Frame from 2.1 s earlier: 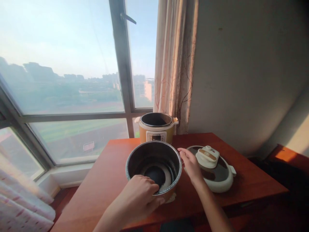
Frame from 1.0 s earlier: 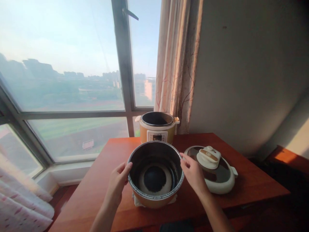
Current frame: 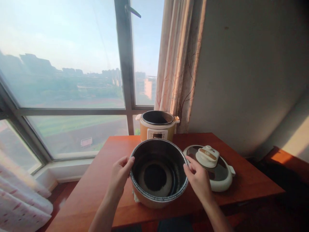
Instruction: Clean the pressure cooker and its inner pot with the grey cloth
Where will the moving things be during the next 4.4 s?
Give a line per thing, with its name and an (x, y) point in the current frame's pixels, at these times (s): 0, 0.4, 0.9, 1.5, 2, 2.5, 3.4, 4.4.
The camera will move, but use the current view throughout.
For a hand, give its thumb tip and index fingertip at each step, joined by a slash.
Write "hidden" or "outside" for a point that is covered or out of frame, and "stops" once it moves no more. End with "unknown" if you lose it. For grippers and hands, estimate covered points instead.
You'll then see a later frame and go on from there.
metal inner pot with dark interior: (159, 173) (162, 111) (159, 104) (158, 108) (158, 115) (158, 122) (158, 124) (160, 124)
left hand: (136, 156)/(131, 169) (139, 106)/(136, 113) (141, 97)/(141, 103) (142, 106)/(143, 103) (141, 114)/(143, 112) (141, 121)/(143, 120) (141, 120)/(143, 120) (151, 127)/(151, 123)
right hand: (185, 162)/(184, 156) (187, 109)/(187, 104) (179, 100)/(179, 95) (176, 106)/(176, 104) (175, 113)/(174, 111) (175, 121)/(174, 121) (173, 125)/(176, 124) (171, 130)/(170, 125)

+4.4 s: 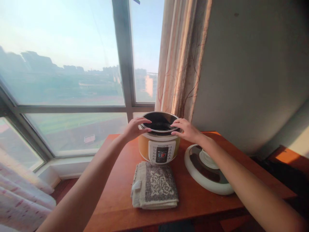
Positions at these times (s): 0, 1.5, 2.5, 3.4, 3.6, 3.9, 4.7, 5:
yellow and white pressure cooker body: (159, 145) (160, 143) (159, 146) (159, 146) (159, 146) (159, 146) (156, 150) (157, 150)
white and brown pressure cooker lid: (209, 167) (209, 167) (209, 167) (210, 166) (215, 169) (230, 164) (167, 124) (157, 123)
left hand: (151, 126)/(151, 122) (137, 123)/(139, 124) (134, 124)/(137, 123) (134, 124)/(135, 121) unknown
right hand: (172, 129)/(172, 124) (184, 126)/(182, 120) (202, 144)/(203, 140) (204, 152)/(208, 151) (209, 153)/(213, 151) (226, 142)/(229, 142) (165, 111)/(170, 107) (155, 110)/(161, 108)

